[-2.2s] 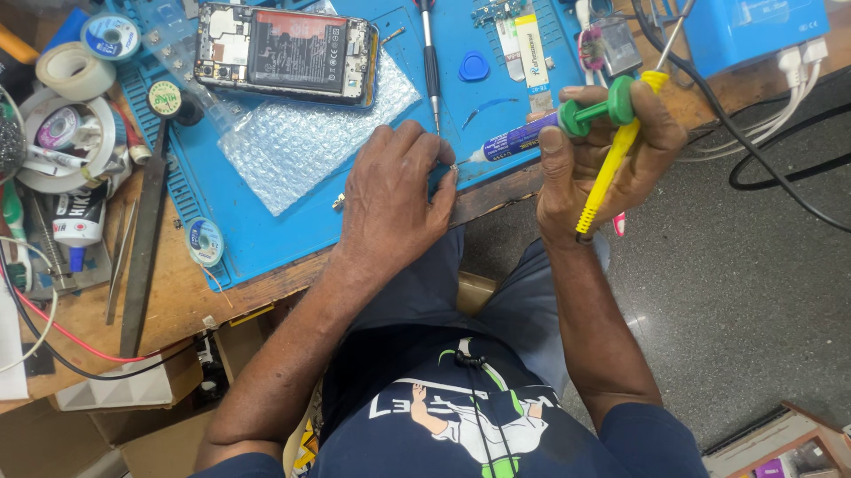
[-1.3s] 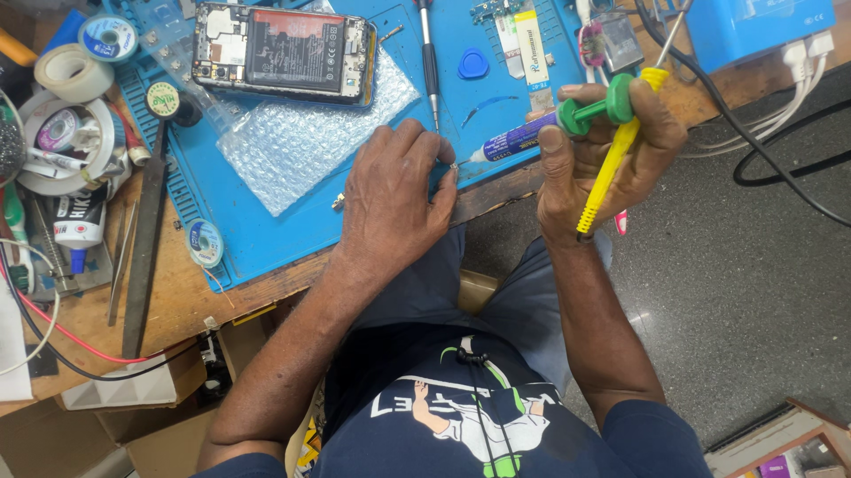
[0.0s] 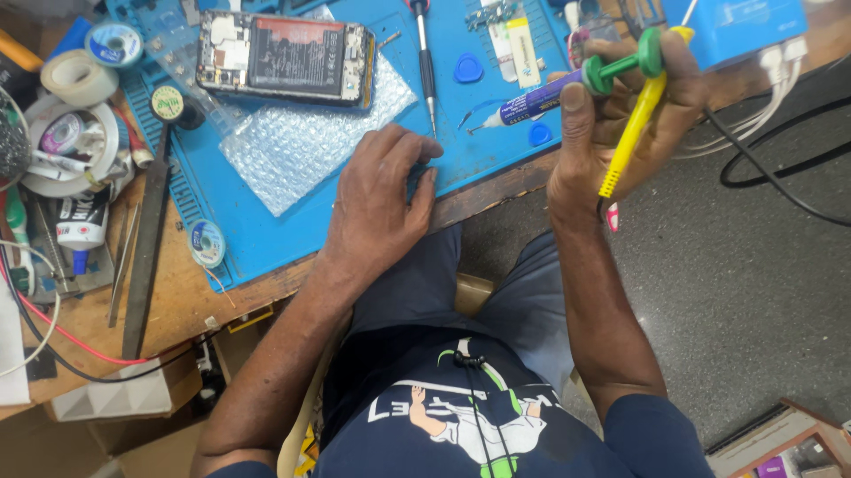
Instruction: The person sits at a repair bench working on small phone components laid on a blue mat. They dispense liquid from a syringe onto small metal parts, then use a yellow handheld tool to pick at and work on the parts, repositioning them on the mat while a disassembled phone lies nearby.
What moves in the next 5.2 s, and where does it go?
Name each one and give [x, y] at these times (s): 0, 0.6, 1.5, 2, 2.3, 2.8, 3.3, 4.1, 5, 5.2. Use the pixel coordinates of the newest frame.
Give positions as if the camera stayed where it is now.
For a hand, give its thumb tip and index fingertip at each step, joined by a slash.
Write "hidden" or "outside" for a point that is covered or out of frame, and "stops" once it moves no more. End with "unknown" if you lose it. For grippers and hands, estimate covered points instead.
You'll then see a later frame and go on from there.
flux syringe with green plunger: [565, 90] [525, 155] [575, 143] [442, 86] [427, 85] stops
yellow soldering iron: [642, 113] [621, 164] [671, 177] [529, 70] [584, 182] [564, 272] [575, 271] [508, 267] [567, 209] [568, 207]
pink and white toothbrush: [580, 160] [580, 160] [580, 160] [560, 198] [561, 215] stops
left hand: [438, 171]/[441, 152] [424, 204]/[407, 196] [430, 182]/[421, 178] [387, 188]/[404, 184] [399, 191]/[409, 193] [402, 205]/[421, 204] [371, 204]/[377, 198] [203, 271]/[169, 246] [45, 246]/[18, 228] [58, 249]/[24, 230]
right hand: [575, 89]/[667, 59] [545, 142]/[644, 103] [595, 117]/[716, 92] [467, 34]/[502, 41] [534, 160]/[569, 122] [564, 270]/[551, 221] [543, 253]/[553, 233] [471, 239]/[474, 232] [536, 188]/[547, 179] [536, 190]/[543, 171]

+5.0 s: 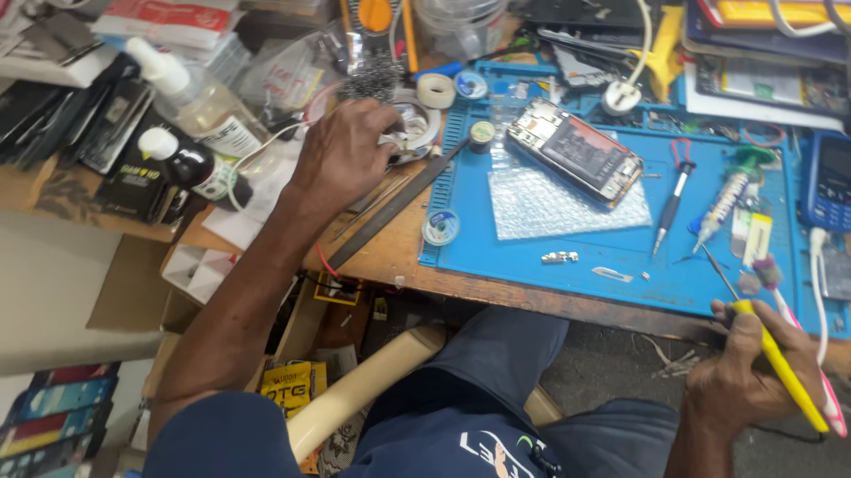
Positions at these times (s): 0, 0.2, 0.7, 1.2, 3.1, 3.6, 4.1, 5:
yellow soldering iron: [771, 353] [776, 351] [778, 350] [789, 330] [764, 319] [766, 314] [770, 315] [791, 314]
left hand: [395, 149]/[394, 131] [391, 155]/[392, 134] [373, 152]/[358, 132] [436, 72]/[457, 59] unknown
right hand: [750, 320]/[760, 319] [750, 321]/[761, 311] [748, 314]/[762, 304] [765, 279]/[769, 276] [740, 283]/[751, 268] [734, 283]/[743, 271] [741, 280]/[750, 272] [782, 276]/[787, 261]

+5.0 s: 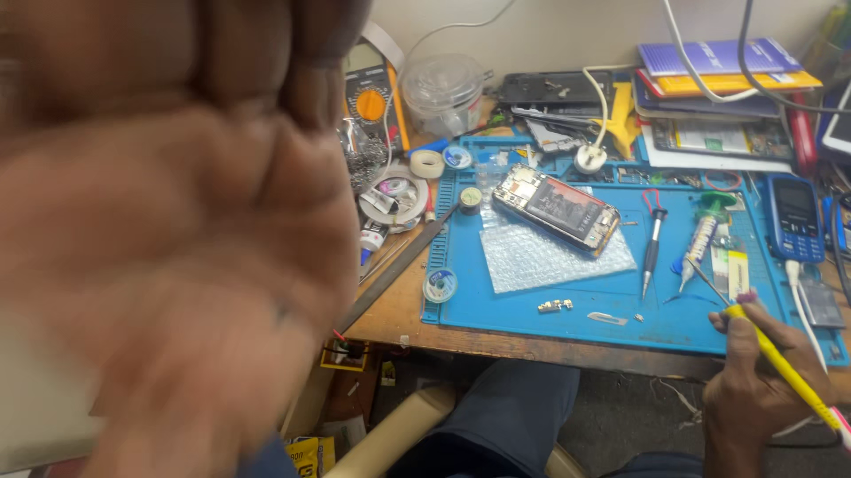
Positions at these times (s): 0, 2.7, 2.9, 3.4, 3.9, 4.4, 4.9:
disassembled smartphone: [556, 208] [556, 208] [556, 208] [562, 208] [600, 204] [580, 250] [580, 250]
flat silver metal strip: hidden hidden hidden hidden hidden [565, 194] [568, 227]

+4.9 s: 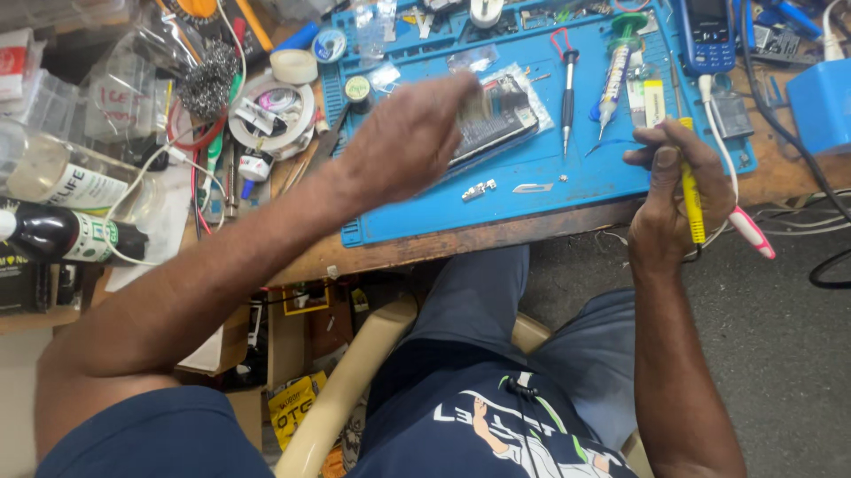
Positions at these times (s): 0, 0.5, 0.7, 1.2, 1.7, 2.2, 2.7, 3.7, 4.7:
yellow soldering iron: [689, 179] [683, 177] [683, 177] [670, 178] [537, 246] [490, 257] [486, 260] [556, 243] [645, 247]
disassembled smartphone: [489, 119] [483, 113] [469, 104] [453, 80] stops
bubble wrap pouch: [497, 126] [487, 118] [477, 110] [461, 92] stops
flat silver metal strip: [480, 99] [490, 139] [473, 112] [438, 163] [419, 179] [417, 175] [416, 177] [404, 167] [403, 170]
left hand: [451, 112]/[464, 91] [463, 168]/[471, 128] [452, 143]/[455, 106] [413, 173]/[423, 159] [406, 211]/[407, 179] [390, 215]/[402, 202] [389, 224]/[405, 209] [387, 211]/[400, 196] [522, 185]/[545, 180]
right hand: [665, 147]/[664, 131] [658, 147]/[662, 132] [657, 149]/[661, 133] [656, 180]/[667, 126] [509, 235]/[515, 211] [464, 243]/[463, 225] [460, 247]/[458, 230] [530, 224]/[535, 208] [610, 225]/[622, 211]

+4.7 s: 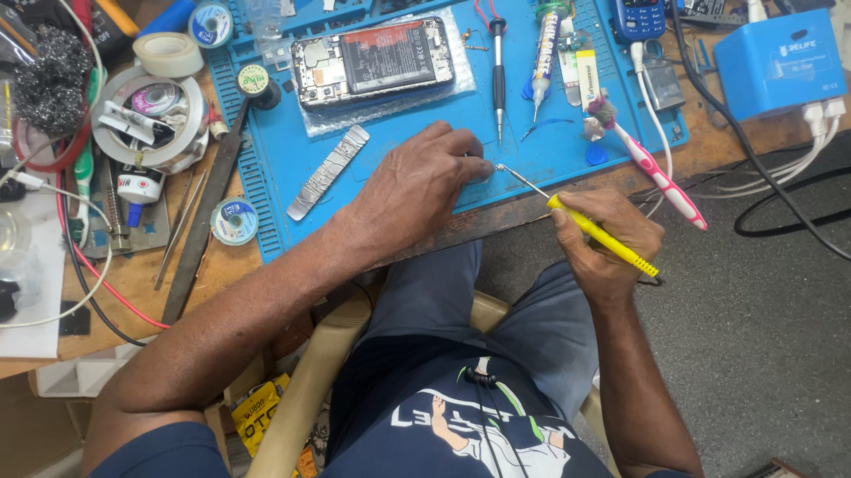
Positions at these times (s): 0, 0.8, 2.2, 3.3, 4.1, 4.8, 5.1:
yellow soldering iron: [592, 230] [593, 229] [595, 225] [599, 213] stops
right hand: [556, 209]/[567, 194] [556, 207]/[565, 193] [562, 214]/[568, 194] [569, 193]/[571, 181] stops

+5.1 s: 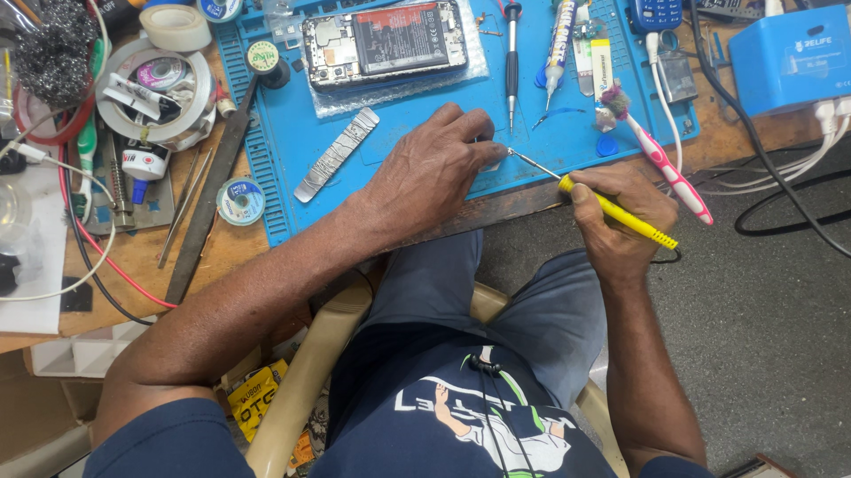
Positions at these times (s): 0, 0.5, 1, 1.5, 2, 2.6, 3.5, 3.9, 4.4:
yellow soldering iron: [608, 207] [611, 207] [612, 208] [607, 208] [606, 209] [606, 208] [642, 200] [677, 225] [543, 225]
left hand: [480, 162]/[500, 152] [480, 164]/[501, 152] [481, 164]/[500, 151] [479, 163]/[500, 151] [480, 166]/[498, 154] [479, 165]/[500, 152] [490, 145]/[502, 135] [505, 148]/[505, 145] [373, 142]/[379, 125]
right hand: [578, 185]/[579, 175] [582, 185]/[583, 175] [582, 186]/[582, 180] [581, 185]/[580, 179] [582, 188]/[580, 180] [578, 188]/[579, 182] [622, 178]/[614, 170] [662, 201]/[653, 192] [514, 205]/[515, 193]

